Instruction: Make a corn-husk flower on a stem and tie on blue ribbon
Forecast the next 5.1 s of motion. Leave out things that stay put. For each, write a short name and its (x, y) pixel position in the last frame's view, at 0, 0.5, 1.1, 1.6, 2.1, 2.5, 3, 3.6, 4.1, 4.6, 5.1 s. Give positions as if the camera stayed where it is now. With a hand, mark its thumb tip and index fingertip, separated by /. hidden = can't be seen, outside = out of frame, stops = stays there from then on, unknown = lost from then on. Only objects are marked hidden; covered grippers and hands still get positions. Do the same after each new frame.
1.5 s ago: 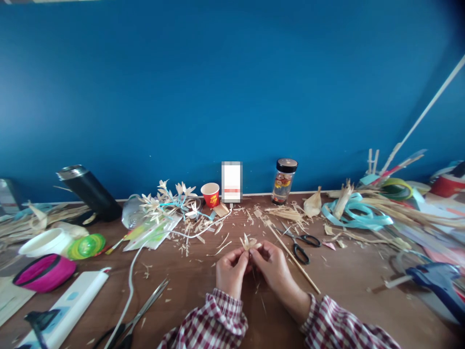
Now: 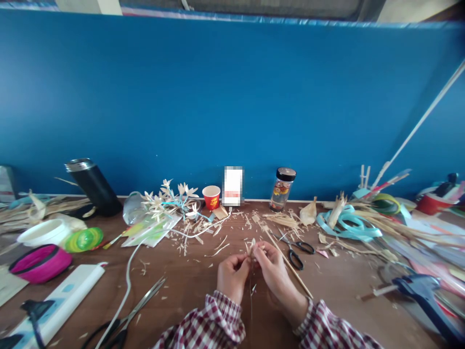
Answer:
corn-husk flower on thin stem: (251, 249) (248, 248) (236, 248) (250, 267) (244, 292) (239, 285) (239, 279) (204, 232) (235, 249) stops
left hand: (253, 256)/(254, 259) (251, 253)/(252, 258) (237, 252)/(240, 259) (248, 268)/(245, 278) (237, 311)/(246, 310) (237, 296)/(243, 306) (238, 284)/(243, 301) (209, 241)/(206, 237) (240, 258)/(235, 258) (237, 255)/(234, 255) (235, 254)/(233, 260)
right hand: (252, 246)/(253, 253) (249, 249)/(250, 252) (248, 248)/(243, 247) (255, 265)/(252, 267) (225, 230)/(221, 232) (223, 227)/(217, 231) (277, 220)/(277, 217) outside (275, 249)/(276, 253) (250, 241)/(248, 249) (256, 242)/(251, 245)

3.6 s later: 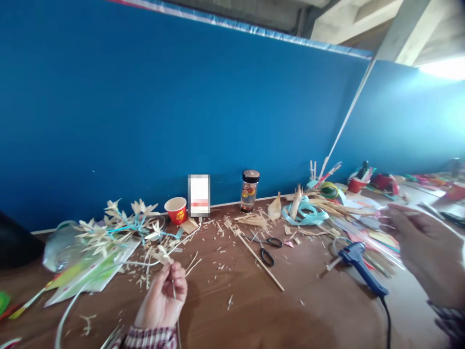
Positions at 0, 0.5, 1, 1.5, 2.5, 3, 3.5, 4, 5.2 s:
corn-husk flower on thin stem: (166, 259) (205, 268) (203, 268) (204, 270) (209, 267) stops
blue hot glue gun: (356, 258) (356, 258) (356, 258) (356, 258) (356, 258) (356, 258) (356, 258) (356, 258) (369, 249)
pointed corn-husk leaf piece: hidden hidden hidden (224, 266) hidden hidden hidden hidden (262, 313)
left hand: (175, 267)/(170, 263) (211, 277)/(205, 279) (207, 275)/(205, 275) (205, 274)/(205, 279) (210, 276)/(208, 278) (212, 276)/(208, 277) (213, 276)/(209, 279) (211, 276)/(207, 280) (214, 277)/(211, 275)
right hand: (388, 211)/(384, 212) (244, 259)/(246, 262) (220, 256)/(219, 264) (227, 254)/(223, 257) (215, 269)/(215, 274) (215, 271)/(213, 276) (216, 273)/(213, 276) (220, 274)/(217, 275) (377, 266)/(376, 253)

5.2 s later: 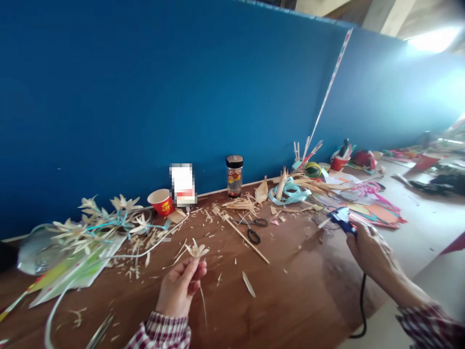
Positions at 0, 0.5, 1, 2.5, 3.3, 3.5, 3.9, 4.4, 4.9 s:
corn-husk flower on thin stem: (196, 252) (198, 252) (198, 254) (201, 254) (200, 253) (200, 254) (198, 254) (173, 265) (170, 269)
blue hot glue gun: (343, 218) (340, 211) (334, 200) (215, 234) stops

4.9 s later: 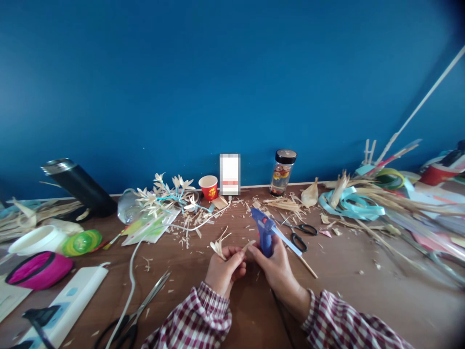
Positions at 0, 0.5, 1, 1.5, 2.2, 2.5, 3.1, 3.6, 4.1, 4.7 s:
corn-husk flower on thin stem: (217, 249) (212, 247) (216, 252) (216, 251) (213, 248) (218, 251) (211, 245) (222, 233) (245, 236) (242, 241)
blue hot glue gun: (264, 229) (270, 220) (287, 229) (286, 234) stops
narrow corn-husk petal: (248, 245) (240, 237) (249, 244) (250, 244) (250, 241) (255, 247) (240, 286) (238, 278) (261, 250) (260, 250)
left hand: (246, 250)/(241, 252) (236, 244)/(232, 243) (244, 250)/(241, 249) (245, 250)/(243, 251) (245, 248)/(241, 247) (249, 252)/(246, 246) (232, 246)/(238, 230) (233, 241)/(233, 237) (246, 249)/(246, 245) (249, 251)/(245, 253)
right hand: (252, 245)/(260, 240) (274, 234)/(275, 226) (301, 244)/(296, 232) (305, 253)/(301, 242) (251, 261)/(245, 251) (256, 248)/(251, 250) (249, 281)/(242, 287) (246, 274)/(240, 277) (256, 251)/(256, 252) (256, 251)/(255, 253)

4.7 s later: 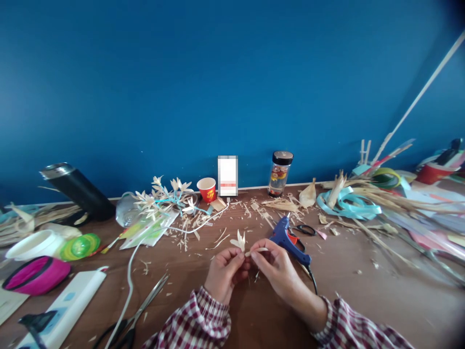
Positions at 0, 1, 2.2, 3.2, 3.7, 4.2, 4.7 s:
corn-husk flower on thin stem: (240, 242) (229, 240) (246, 245) (250, 250) (250, 250) (248, 250) (244, 247)
narrow corn-husk petal: (257, 251) (250, 259) (260, 249) (262, 257) (262, 258) (262, 258) hidden
left hand: (247, 252)/(243, 255) (240, 249)/(238, 248) (249, 256)/(247, 255) (253, 259)/(249, 260) (253, 259)/(252, 261) (253, 259)/(251, 263) (247, 253)/(247, 257)
right hand: (253, 252)/(252, 254) (250, 261)/(249, 264) (252, 252)/(253, 256) (260, 255)/(255, 259) (261, 257)/(257, 261) (259, 258)/(255, 259) (251, 256)/(250, 252)

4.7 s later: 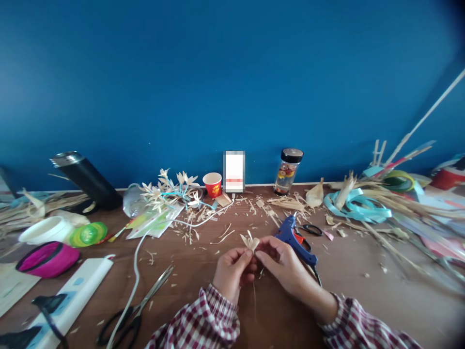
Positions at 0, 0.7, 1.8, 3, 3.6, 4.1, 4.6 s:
corn-husk flower on thin stem: (251, 243) (253, 247) (255, 246) (256, 246) (255, 246) (252, 244) (239, 236)
left hand: (254, 250)/(253, 254) (255, 254)/(248, 247) (255, 255)/(254, 257) (254, 254)/(251, 254) (256, 254)/(253, 253) (255, 252)/(253, 251) (242, 245)/(241, 242)
right hand: (258, 253)/(256, 249) (254, 256)/(254, 257) (255, 255)/(257, 254) (257, 254)/(259, 252) (258, 253)/(259, 251) (257, 255)/(257, 252) (283, 264)/(280, 263)

